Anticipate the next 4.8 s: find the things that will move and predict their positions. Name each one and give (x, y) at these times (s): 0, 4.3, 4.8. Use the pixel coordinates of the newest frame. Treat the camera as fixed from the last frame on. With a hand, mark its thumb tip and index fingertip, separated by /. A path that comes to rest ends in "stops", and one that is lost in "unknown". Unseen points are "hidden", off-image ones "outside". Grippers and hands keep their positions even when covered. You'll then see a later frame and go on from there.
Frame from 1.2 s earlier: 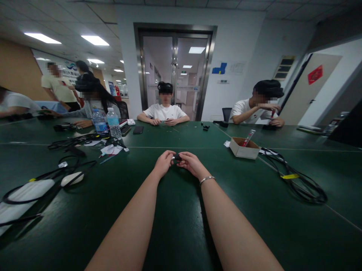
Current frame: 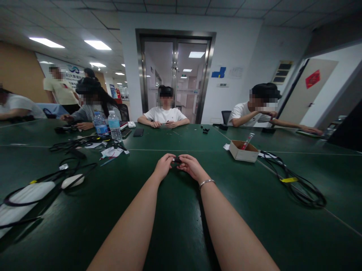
right hand: (179, 159)/(180, 157) (172, 166)/(171, 161) (173, 164)/(172, 160)

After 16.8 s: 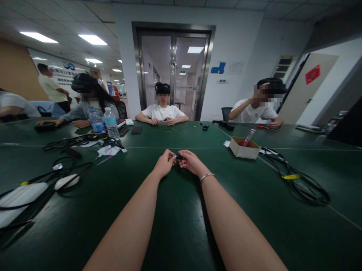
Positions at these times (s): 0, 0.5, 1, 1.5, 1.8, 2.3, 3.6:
right hand: (180, 153)/(180, 153) (179, 157)/(179, 153) (180, 156)/(179, 153) (179, 157)/(179, 153) (179, 157)/(179, 153) (179, 157)/(179, 153) (174, 162)/(173, 157)

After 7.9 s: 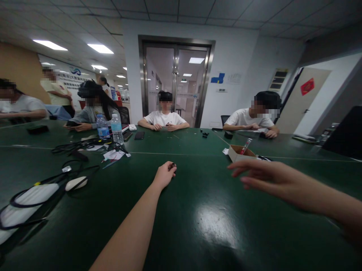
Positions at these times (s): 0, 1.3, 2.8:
left hand: (176, 168)/(176, 166) (176, 161)/(175, 161) (171, 158)/(171, 170)
right hand: (229, 174)/(221, 168) (179, 163)/(180, 160) (179, 167)/(178, 161)

